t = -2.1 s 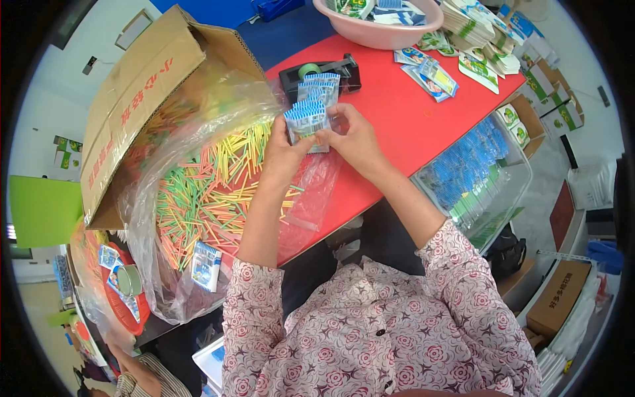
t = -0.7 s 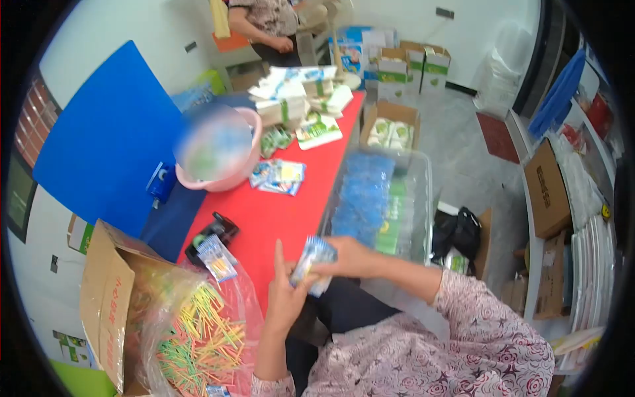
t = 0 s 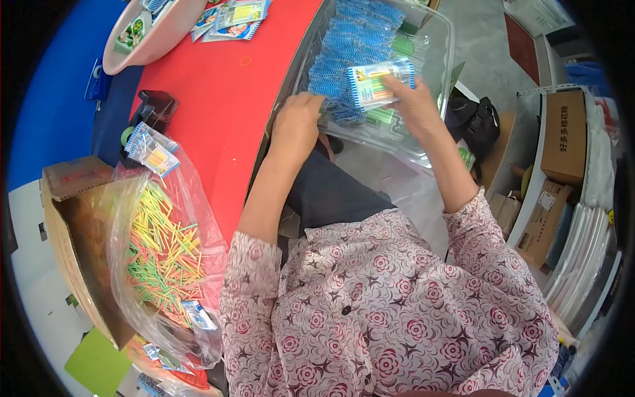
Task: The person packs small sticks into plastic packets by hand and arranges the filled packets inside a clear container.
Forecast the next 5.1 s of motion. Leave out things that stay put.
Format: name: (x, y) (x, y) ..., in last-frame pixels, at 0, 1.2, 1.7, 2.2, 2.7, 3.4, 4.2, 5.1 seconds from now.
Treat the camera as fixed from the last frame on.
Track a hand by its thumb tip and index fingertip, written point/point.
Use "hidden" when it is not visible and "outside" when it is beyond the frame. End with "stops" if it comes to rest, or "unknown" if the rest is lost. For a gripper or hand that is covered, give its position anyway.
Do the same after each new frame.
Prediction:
stack of filled blue-edged packets: (382, 83) (343, 92) (341, 96) (320, 102) hidden hidden hidden hidden
stack of filled blue-edged packets: (153, 150) (153, 150) (153, 150) (153, 150) (153, 150) (153, 150) (155, 153) (211, 205)
left hand: (315, 114)/(323, 98) (314, 91)/(312, 85) (314, 87)/(317, 87) (314, 83)/(311, 84) (305, 81)/(302, 82) (317, 126)/(317, 114) (161, 165)/(145, 161) (210, 212)/(203, 197)
right hand: (387, 77)/(383, 74) (347, 84)/(343, 84) (339, 97)/(347, 82) (317, 112)/(319, 94) (312, 104)/(311, 100) (305, 114)/(309, 107) (155, 163)/(152, 148) (216, 214)/(210, 192)

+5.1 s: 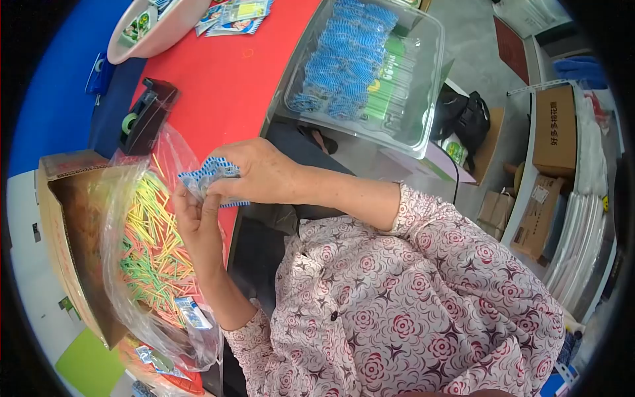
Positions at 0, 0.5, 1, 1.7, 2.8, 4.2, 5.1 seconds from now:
stack of filled blue-edged packets: (211, 183) (344, 125) (364, 62) (317, 78) hidden hidden hidden
left hand: (210, 190)/(204, 176) (308, 158)/(291, 133) (314, 92)/(325, 78) (310, 99)/(313, 97) (305, 97)/(308, 94) outside (185, 316)/(181, 316)
right hand: (217, 190)/(212, 169) (346, 123)/(346, 104) (365, 57)/(366, 51) (318, 74)/(323, 62) (310, 90)/(307, 86) (150, 227)/(142, 226) (160, 237)/(153, 243)

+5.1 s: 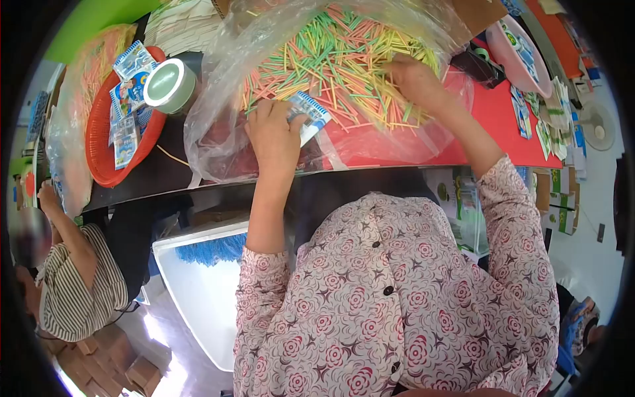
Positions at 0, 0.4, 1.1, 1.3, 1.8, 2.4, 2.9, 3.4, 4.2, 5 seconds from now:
single blue and white plastic packet: (303, 118) (306, 117) (353, 110) (371, 132) (381, 143) (356, 139) (356, 140) (358, 141) (357, 126) (379, 116)
small bunch of colored sticks: hidden hidden hidden hidden hidden hidden hidden hidden (422, 73) (406, 75)
left hand: (299, 116)/(291, 109) (299, 113)/(291, 112) (347, 109)/(347, 102) (372, 127)/(364, 107) (379, 137)/(379, 132) (351, 132)/(346, 132) (347, 132)/(344, 130) (352, 134)/(347, 133) (348, 120)/(348, 119) (359, 111)/(355, 109)
right hand: (398, 78)/(382, 65) (394, 76)/(382, 61) (361, 111)/(355, 110) (391, 124)/(384, 123) (390, 125)/(385, 127) (389, 70)/(382, 61) (392, 92)/(392, 80) (396, 93)/(398, 84) (407, 69)/(400, 71) (401, 63)/(395, 69)

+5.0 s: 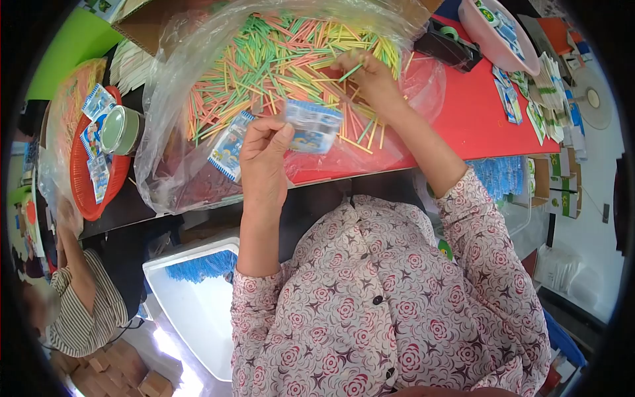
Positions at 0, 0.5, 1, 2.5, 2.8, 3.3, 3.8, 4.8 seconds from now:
single blue and white plastic packet: (313, 127) (337, 197) (337, 197) (332, 81) (330, 119) (350, 145) (332, 142) (306, 115)
small bunch of colored sticks: (351, 71) (357, 67) (332, 68) (387, 94) (396, 83) (370, 114) (354, 109) hidden
left hand: (285, 127)/(281, 125) (328, 103)/(313, 88) (344, 86)/(333, 68) (330, 93)/(328, 80) (330, 127)/(332, 118) (334, 143)/(332, 138) (334, 133)/(325, 117) (294, 115)/(293, 120)
right hand: (343, 60)/(339, 67) (366, 40)/(355, 43) (335, 85)/(338, 88) (367, 89)/(365, 99) (361, 87)/(357, 85) (356, 133)/(350, 124) (333, 121)/(331, 116) (326, 64)/(322, 57)

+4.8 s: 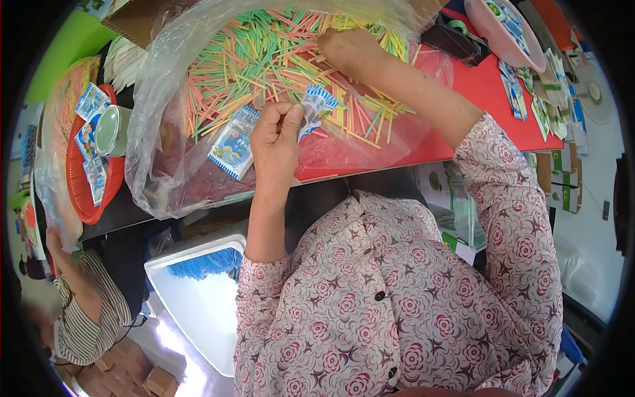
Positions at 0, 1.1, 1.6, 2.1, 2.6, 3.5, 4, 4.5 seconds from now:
single blue and white plastic packet: (314, 110) (330, 109) (324, 116) (344, 126) (338, 122) (348, 127) (336, 121) (352, 101)
small bunch of colored sticks: hidden (375, 58) (406, 48) (371, 98) (365, 99) (376, 87) (330, 123) (334, 111)
left hand: (299, 110)/(299, 115) (311, 104)/(314, 105) (312, 112)/(310, 118) (324, 118)/(318, 119) (325, 123)/(323, 123) (325, 118)/(326, 123) (316, 111)/(314, 113) (350, 116)/(342, 105)
right hand: (331, 55)/(327, 48) (355, 54)/(341, 50) (385, 46)/(375, 45) (353, 111)/(345, 97) (356, 99)/(353, 101) (376, 61)/(340, 87) (346, 88)/(333, 59) (356, 100)/(347, 83)

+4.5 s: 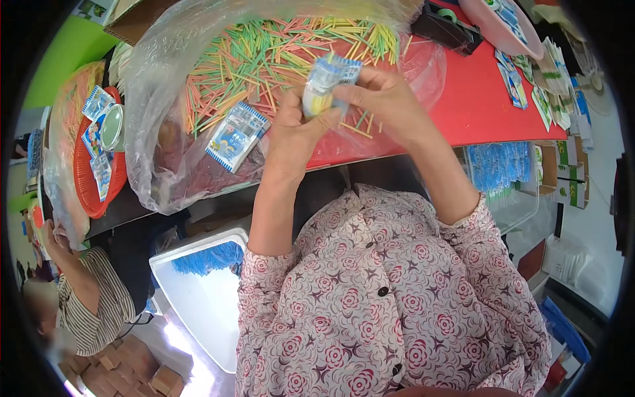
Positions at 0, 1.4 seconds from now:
single blue and white plastic packet: (328, 86) (430, 32)
small bunch of colored sticks: (319, 100) (430, 39)
left hand: (334, 103)/(327, 94) (231, 132)/(222, 124)
right hand: (339, 88)/(331, 74) (431, 41)/(434, 44)

